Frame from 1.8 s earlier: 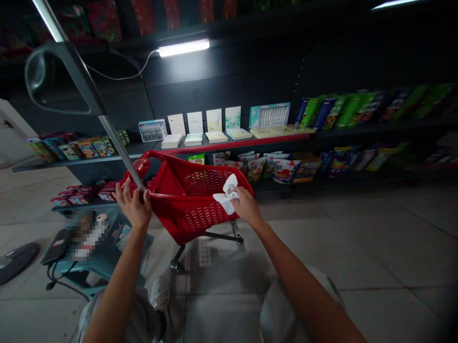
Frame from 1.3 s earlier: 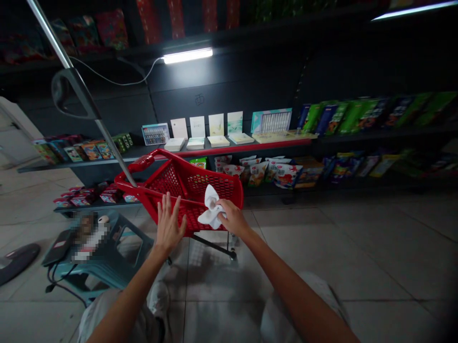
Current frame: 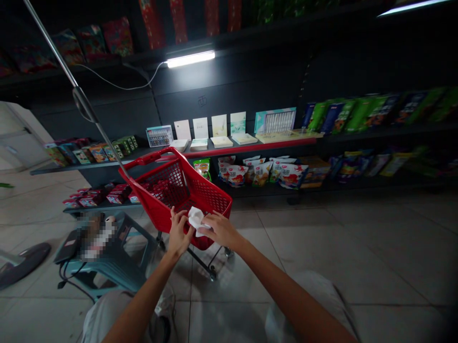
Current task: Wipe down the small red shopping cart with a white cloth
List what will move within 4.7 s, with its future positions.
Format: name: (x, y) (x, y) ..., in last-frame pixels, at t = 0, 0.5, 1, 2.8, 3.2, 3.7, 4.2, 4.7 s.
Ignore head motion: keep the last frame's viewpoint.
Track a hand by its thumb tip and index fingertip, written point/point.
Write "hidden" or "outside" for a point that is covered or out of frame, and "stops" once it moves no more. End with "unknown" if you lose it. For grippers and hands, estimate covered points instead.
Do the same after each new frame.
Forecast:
small red shopping cart: (179, 200) (180, 201) (183, 199) (203, 196) (204, 196) (203, 196) (204, 195) (200, 198)
white cloth: (198, 221) (212, 210) (209, 214) (227, 250) (213, 257) (241, 235) (223, 245) (237, 200)
left hand: (193, 225)/(192, 222) (181, 224)/(180, 226) (186, 231)/(193, 227) (215, 235)/(211, 231) (215, 236)/(212, 233) (214, 235)/(212, 232) (215, 235)/(212, 234) (204, 230)/(203, 240)
right hand: (200, 231)/(202, 227) (220, 218)/(217, 215) (217, 221)/(213, 217) (222, 247)/(226, 240) (211, 246)/(213, 245) (238, 232)/(241, 230) (228, 232)/(229, 233) (240, 212)/(236, 203)

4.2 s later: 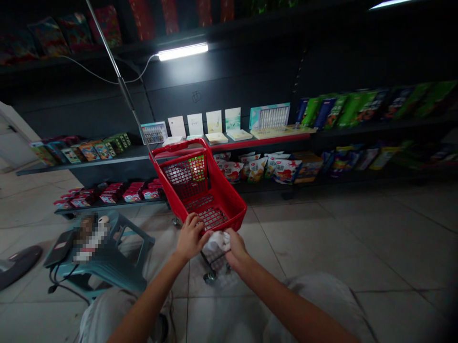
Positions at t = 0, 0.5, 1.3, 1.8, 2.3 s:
small red shopping cart: (199, 192) (195, 196) (194, 205) (196, 208) (196, 209)
white cloth: (218, 243) (232, 197) (222, 193) (217, 201) (214, 205)
left hand: (211, 233)/(207, 232) (199, 229)/(198, 238) (179, 240)/(176, 252) (174, 242)/(179, 231) (173, 221)/(167, 204)
right hand: (224, 229)/(224, 230) (235, 209)/(231, 200) (226, 204)/(221, 196) (225, 211)/(216, 206) (224, 214)/(215, 210)

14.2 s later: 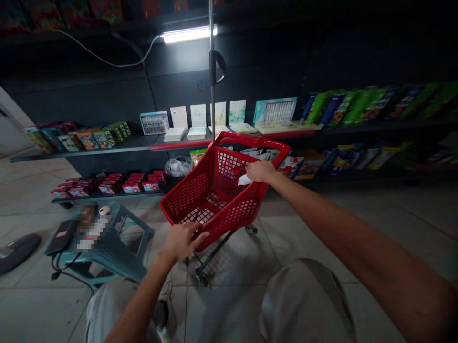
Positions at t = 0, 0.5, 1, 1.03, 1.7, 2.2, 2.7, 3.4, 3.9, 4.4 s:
small red shopping cart: (218, 195) (240, 190) (240, 191) (240, 191) (244, 190) (242, 184) (230, 184) (230, 183) (231, 184) (228, 183)
white cloth: (245, 179) (255, 182) (266, 185) (266, 185) (280, 176) (209, 208) (266, 184) (216, 222) (248, 212) (214, 224)
left hand: (203, 230)/(199, 231) (211, 220)/(202, 221) (210, 217)/(201, 221) (210, 217)/(201, 221) (212, 215)/(202, 218) (205, 217)/(204, 219) (208, 213)/(203, 216) (204, 209)/(201, 216) (206, 212)/(201, 218) (202, 209)/(198, 216)

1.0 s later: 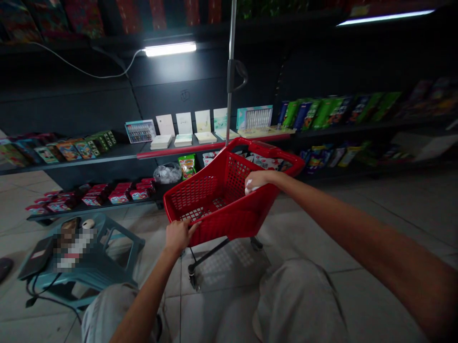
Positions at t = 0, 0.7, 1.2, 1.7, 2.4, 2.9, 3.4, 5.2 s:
small red shopping cart: (225, 195) (229, 194) (227, 189) (216, 189) (216, 188) (217, 189) (214, 188) (208, 191)
white cloth: (249, 188) (259, 179) (196, 213) (249, 187) (205, 227) (235, 215) (203, 229) (207, 220)
left hand: (198, 223)/(190, 227) (200, 220)/(191, 224) (193, 223)/(193, 224) (196, 218)/(191, 222) (192, 215)/(189, 222) (194, 217)/(190, 224) (190, 215)/(186, 222) (173, 214)/(169, 225)
right hand: (248, 181)/(248, 182) (259, 185)/(262, 171) (202, 225)/(194, 212) (243, 195)/(248, 187) (210, 224)/(205, 223) (224, 220)/(225, 216) (213, 228)/(212, 221) (206, 213)/(203, 215)

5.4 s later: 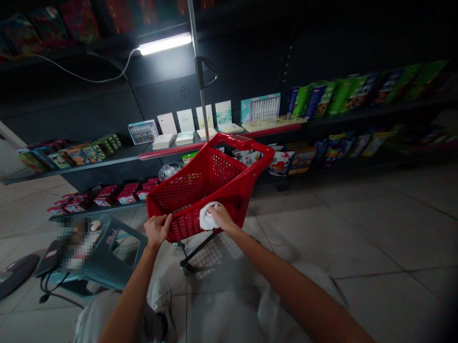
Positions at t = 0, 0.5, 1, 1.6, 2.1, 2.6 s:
white cloth: (208, 216) (266, 181) (221, 206) (222, 190) (204, 206) (229, 190)
left hand: (170, 215)/(167, 226) (169, 220)/(165, 233) (165, 222)/(161, 234) (164, 223)/(159, 236) (161, 220)/(161, 230) (156, 217)/(163, 221)
right hand: (209, 207)/(208, 212) (281, 166)/(293, 159) (226, 189)/(223, 183) (230, 169)/(232, 156) (203, 209)/(203, 199) (237, 183)/(229, 177)

